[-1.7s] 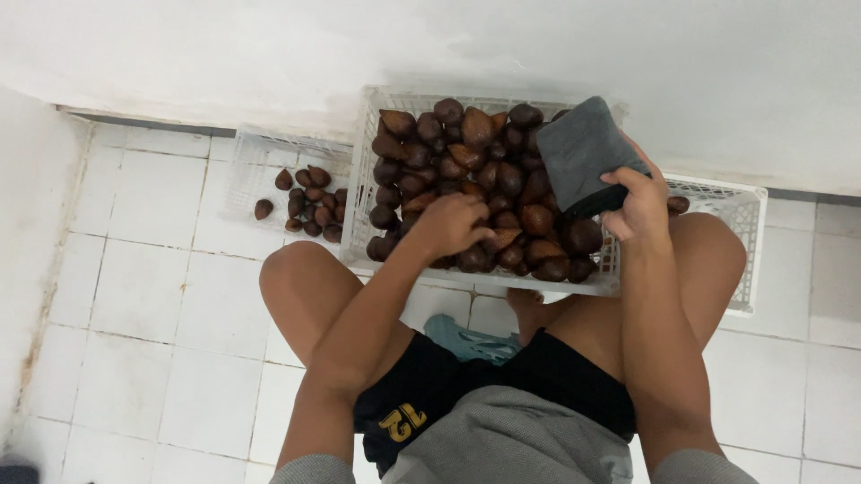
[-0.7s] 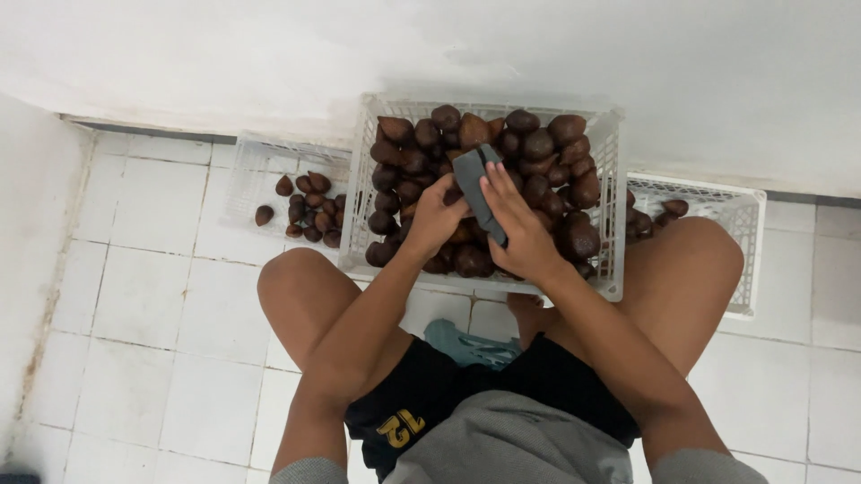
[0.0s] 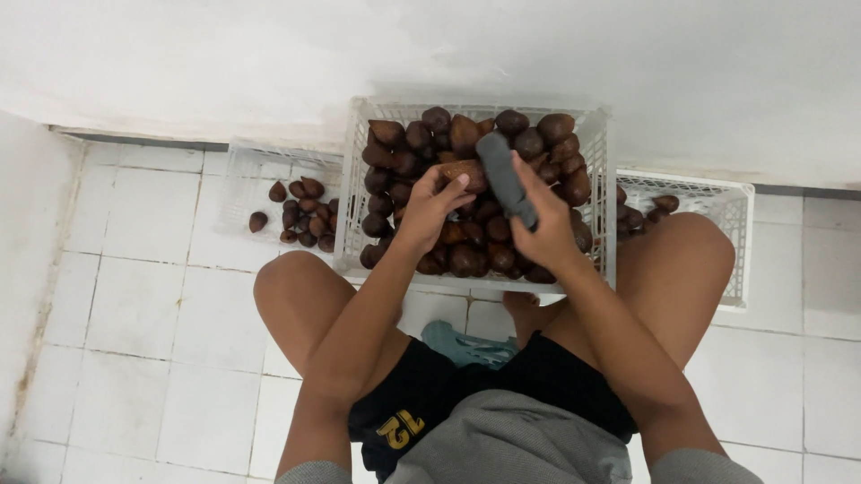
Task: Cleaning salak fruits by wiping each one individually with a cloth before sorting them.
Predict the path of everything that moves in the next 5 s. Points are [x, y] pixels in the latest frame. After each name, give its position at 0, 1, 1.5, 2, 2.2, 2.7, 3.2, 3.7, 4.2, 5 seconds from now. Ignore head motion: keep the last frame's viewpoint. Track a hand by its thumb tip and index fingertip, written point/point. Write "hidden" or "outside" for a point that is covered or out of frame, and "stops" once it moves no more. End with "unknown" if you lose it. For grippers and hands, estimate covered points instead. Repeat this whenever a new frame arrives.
grey cloth: [504, 177] [502, 186] [496, 190] [519, 175] [518, 179] [502, 194] [522, 179] [508, 192] [519, 188] [512, 185]
brown pointed salak fruit: [463, 176] [478, 198] [472, 200] [481, 186] [480, 187] [481, 206] [482, 191] [480, 207] [483, 190] [464, 185]
left hand: [467, 179]/[466, 171] [485, 205]/[472, 200] [483, 206]/[469, 200] [482, 200]/[467, 186] [481, 199]/[466, 188] [487, 217]/[471, 206] [483, 201]/[470, 197] [483, 213]/[473, 202] [485, 198]/[481, 173] [461, 175]/[468, 177]
right hand: [516, 206]/[513, 155] [504, 227]/[510, 163] [502, 224]/[500, 167] [527, 202]/[538, 144] [529, 200]/[537, 148] [498, 217]/[504, 163] [523, 208]/[537, 151] [510, 218]/[506, 169] [531, 203]/[532, 160] [531, 202]/[530, 162]

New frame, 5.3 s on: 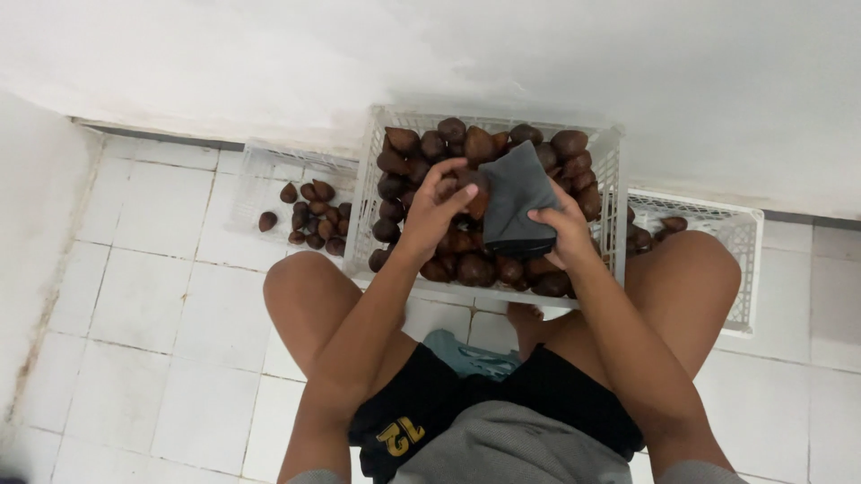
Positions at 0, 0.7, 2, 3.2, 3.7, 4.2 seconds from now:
grey cloth: [518, 199] [519, 165] [512, 167] [513, 167] [503, 172] [520, 171]
brown pointed salak fruit: [471, 192] [449, 186] [477, 202] [482, 204] [477, 204] [473, 191]
left hand: [477, 185]/[467, 165] [438, 181]/[431, 175] [475, 208]/[460, 205] [483, 219]/[473, 193] [481, 217]/[473, 191] [468, 197]/[467, 173]
right hand: [531, 218]/[533, 176] [536, 192]/[531, 144] [532, 192]/[510, 159] [537, 190]/[513, 156] [528, 190]/[502, 167] [542, 189]/[528, 158]

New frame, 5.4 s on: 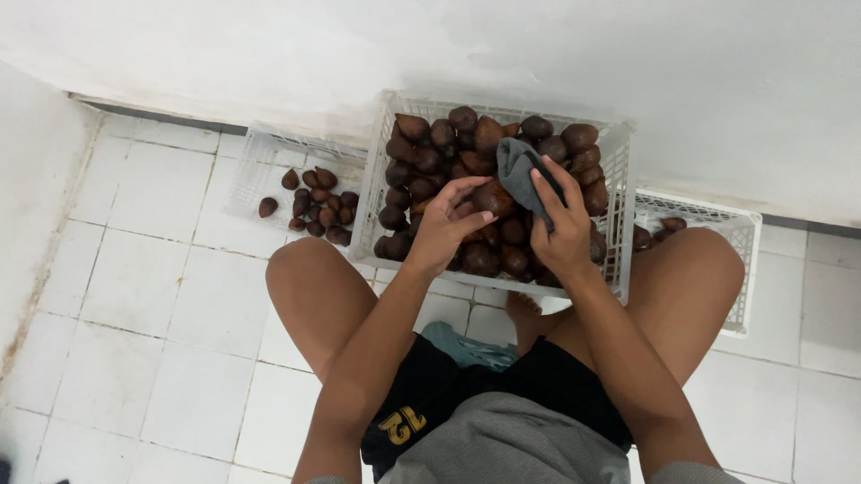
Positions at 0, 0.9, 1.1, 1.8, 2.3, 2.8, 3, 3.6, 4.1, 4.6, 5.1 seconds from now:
grey cloth: [523, 175] [535, 168] [535, 169] [501, 185] [522, 187] [520, 188] [519, 188] [520, 186] [496, 196] [522, 185] [498, 191]
brown pointed salak fruit: [491, 199] [489, 196] [478, 189] [478, 199] [486, 193] [479, 187] [478, 189] [482, 201] [468, 202] [480, 204] [455, 182]
left hand: [495, 214]/[486, 179] [496, 210]/[486, 177] [472, 189]/[476, 166] [496, 214]/[485, 191] [489, 207]/[483, 171] [473, 192]/[469, 170] [467, 191]/[465, 172] [472, 189]/[467, 186] [455, 183]/[462, 194] [469, 186]/[471, 185] [440, 177]/[434, 171]
right hand: [549, 196]/[531, 163] [557, 188]/[541, 153] [562, 191]/[548, 152] [522, 210]/[499, 190] [536, 201]/[539, 156] [534, 200]/[539, 156] [531, 200]/[536, 157] [532, 201]/[539, 161] [526, 211]/[490, 206] [545, 200]/[526, 170] [531, 211]/[495, 205]

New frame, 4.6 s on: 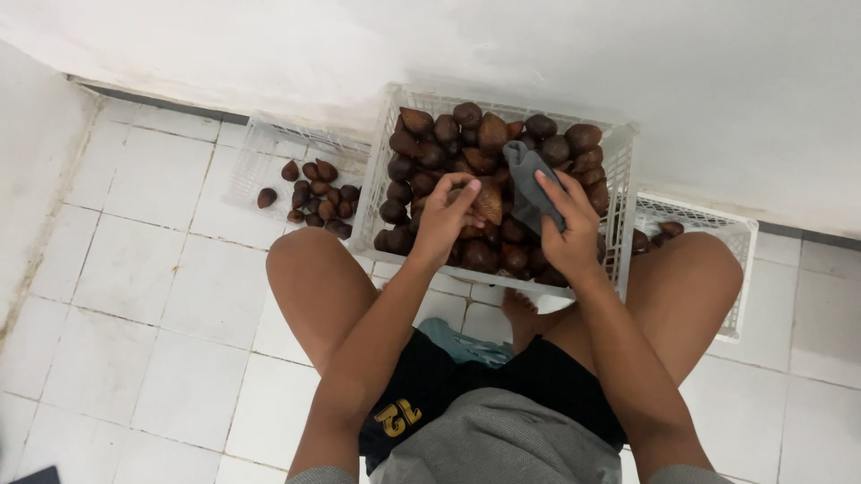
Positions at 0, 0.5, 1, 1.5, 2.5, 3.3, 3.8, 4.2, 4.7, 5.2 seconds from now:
grey cloth: [530, 183] [505, 188] [507, 184] [541, 171] [527, 177] [516, 176] [514, 170] [528, 172] [516, 173] [508, 179]
brown pointed salak fruit: [486, 200] [461, 177] [481, 200] [496, 188] [496, 197] [491, 198] [486, 195] [496, 196] [496, 204] [485, 204]
left hand: [476, 182]/[478, 181] [447, 171]/[441, 165] [495, 200]/[488, 187] [493, 197]/[483, 182] [505, 209]/[483, 176] [503, 216]/[489, 180] [493, 213]/[477, 183] [487, 214]/[494, 173] [501, 217]/[488, 180] [498, 215]/[490, 172]
right hand: [552, 200]/[536, 168] [537, 210]/[502, 202] [528, 210]/[500, 190] [556, 197]/[539, 166] [546, 201]/[525, 173] [537, 208]/[512, 190] [537, 204]/[509, 184] [547, 197]/[531, 169] [533, 196]/[505, 177] [532, 214]/[498, 196]

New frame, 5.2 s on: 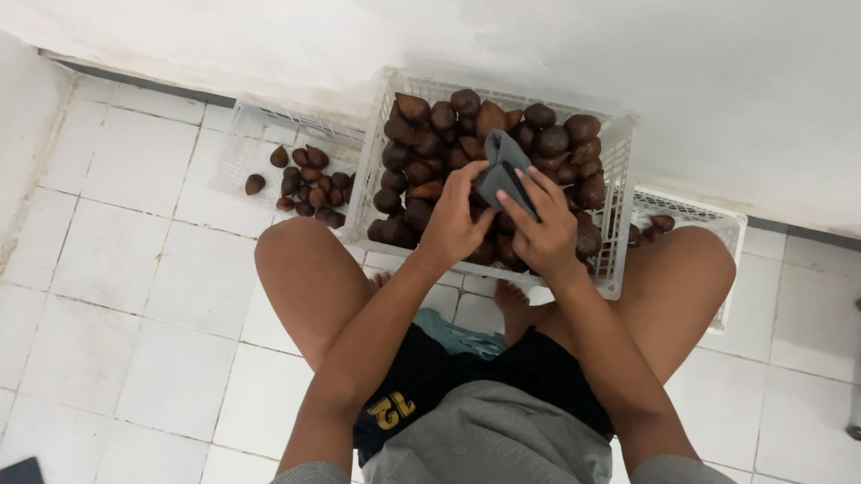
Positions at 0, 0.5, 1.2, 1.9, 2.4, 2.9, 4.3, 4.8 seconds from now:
grey cloth: [504, 169] [526, 160] [529, 163] [510, 180] stops
brown pointed salak fruit: [480, 195] [482, 186] [473, 172] [493, 186] [479, 194] [474, 181] [477, 186] [479, 188]
left hand: [493, 206]/[485, 162] [489, 197]/[467, 165] [465, 169]/[459, 157] [482, 186]/[489, 174] [476, 183]/[485, 170] stops
right hand: [528, 206]/[494, 187] [551, 185]/[523, 156] [545, 186]/[535, 147] [518, 201]/[518, 158] [515, 204]/[490, 184] [519, 210]/[502, 185] [527, 209]/[509, 188] [529, 207]/[507, 186]

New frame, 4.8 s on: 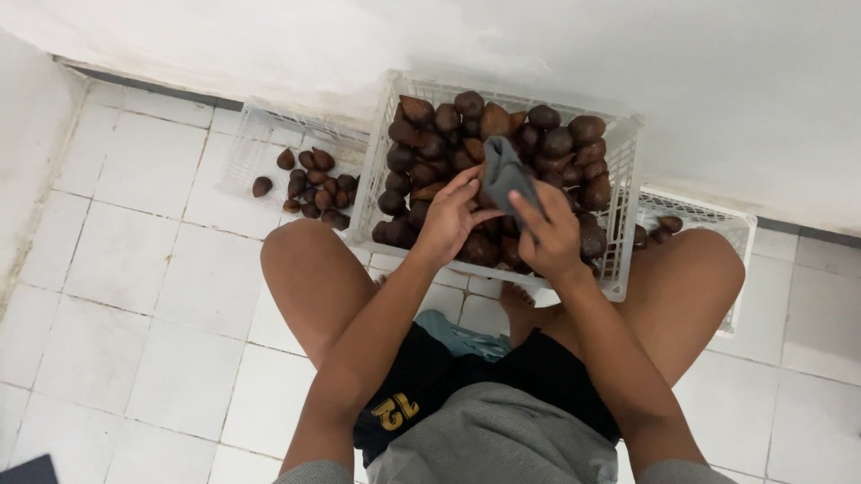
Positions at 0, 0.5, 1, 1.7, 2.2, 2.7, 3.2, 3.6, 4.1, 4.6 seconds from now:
grey cloth: [507, 176] [513, 174] [512, 175] [540, 154] [542, 155] [543, 156] [499, 181] [537, 172] [510, 184] [508, 183]
brown pointed salak fruit: [482, 188] [490, 190] [490, 197] [489, 191] [494, 190] [490, 184] [485, 208] [500, 204] [490, 198] [492, 208]
left hand: [475, 178]/[487, 165] [490, 188]/[496, 170] [488, 190]/[492, 167] [497, 199]/[487, 179] [496, 195]/[497, 186] [494, 193]/[484, 178] [479, 187]/[494, 185] [496, 195]/[500, 191] [508, 214]/[494, 187] [493, 183]/[489, 201]
right hand: [532, 206]/[509, 185] [538, 204]/[517, 182] [537, 204]/[514, 185] [567, 184]/[533, 168] [571, 185]/[536, 162] [571, 182]/[539, 158] [515, 209]/[498, 180] [552, 189]/[553, 154] [522, 204]/[520, 169] [508, 214]/[514, 178]

